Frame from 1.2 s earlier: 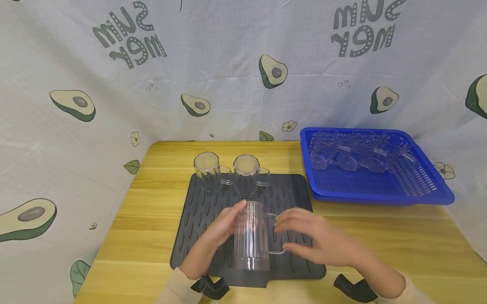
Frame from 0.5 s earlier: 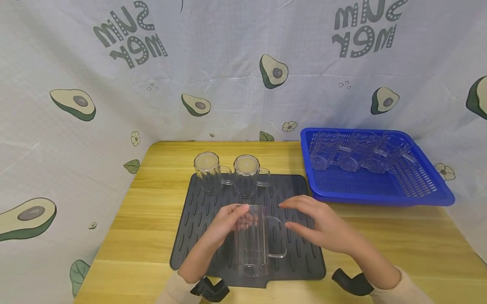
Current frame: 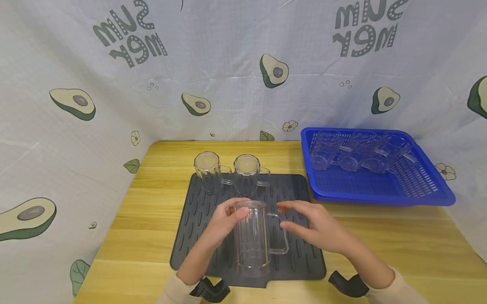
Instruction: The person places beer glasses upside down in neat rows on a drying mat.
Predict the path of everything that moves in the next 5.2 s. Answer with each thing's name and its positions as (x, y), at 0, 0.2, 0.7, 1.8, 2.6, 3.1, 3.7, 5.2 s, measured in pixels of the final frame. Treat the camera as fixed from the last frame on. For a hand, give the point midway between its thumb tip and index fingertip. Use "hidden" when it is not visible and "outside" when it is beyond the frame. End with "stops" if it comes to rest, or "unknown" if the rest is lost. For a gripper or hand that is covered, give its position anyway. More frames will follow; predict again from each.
clear beer mug with handle: (253, 238) (253, 236) (254, 234) (262, 229) (269, 218) (277, 202) (283, 188) (283, 179)
left hand: (259, 207) (259, 206) (263, 209) (272, 215) (278, 205) (282, 191) (286, 180) (287, 171)
right hand: (289, 217) (288, 216) (286, 217) (288, 226) (295, 215) (303, 202) (308, 188) (308, 179)

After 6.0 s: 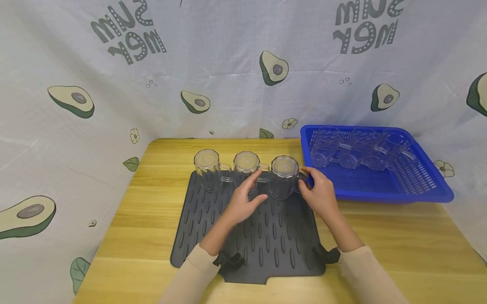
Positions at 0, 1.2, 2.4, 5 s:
left hand: (273, 183) (236, 214) (220, 233) unknown
right hand: (311, 175) (328, 173) (354, 151) (345, 159)

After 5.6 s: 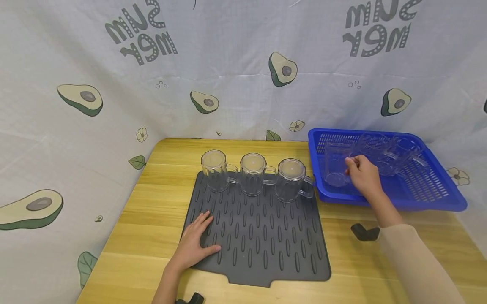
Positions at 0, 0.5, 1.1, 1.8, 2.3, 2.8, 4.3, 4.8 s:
clear beer mug with handle: (338, 163) (341, 157) (342, 153) (342, 149) (338, 149) (331, 152) (291, 168) (274, 177)
right hand: (359, 161) (367, 157) (368, 154) (370, 153) (366, 156) (359, 160) (323, 177) (307, 185)

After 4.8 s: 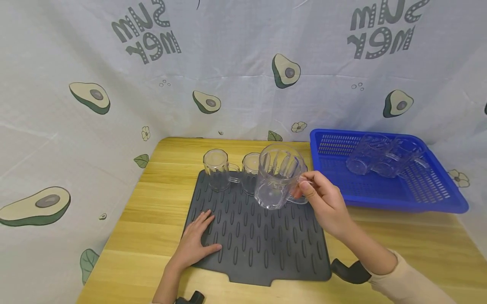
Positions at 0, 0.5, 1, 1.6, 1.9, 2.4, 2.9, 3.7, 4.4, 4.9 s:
clear beer mug with handle: (276, 177) (269, 182) (266, 182) (264, 182) (265, 181) (267, 184) (261, 191) (254, 213) (253, 221) (253, 223)
right hand: (309, 185) (301, 190) (297, 189) (294, 188) (295, 189) (296, 192) (289, 202) (283, 228) (280, 240) (281, 241)

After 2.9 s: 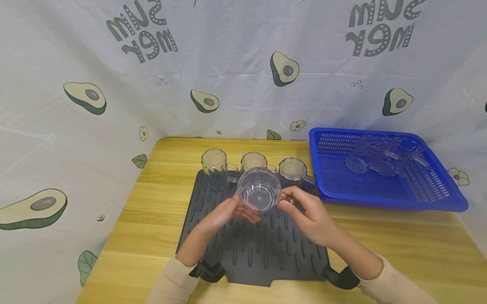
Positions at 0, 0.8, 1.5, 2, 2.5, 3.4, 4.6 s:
clear beer mug with handle: (259, 191) (252, 213) (252, 221) (252, 223) (253, 226) (256, 228) (253, 218)
right hand: (288, 203) (281, 229) (279, 241) (280, 242) (285, 218) (288, 207) (281, 211)

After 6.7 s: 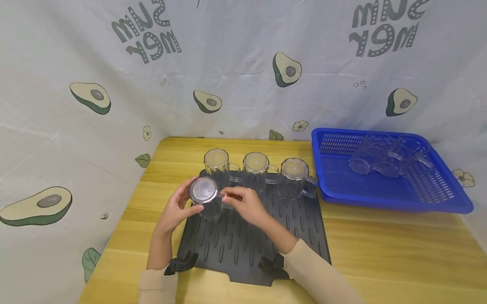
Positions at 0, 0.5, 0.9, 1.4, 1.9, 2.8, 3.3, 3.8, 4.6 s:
left hand: (208, 192) (210, 189) (210, 188) (210, 200) (210, 217) unknown
right hand: (230, 197) (230, 194) (230, 193) (243, 189) (263, 186) (313, 172) (337, 166) (361, 163) (401, 157)

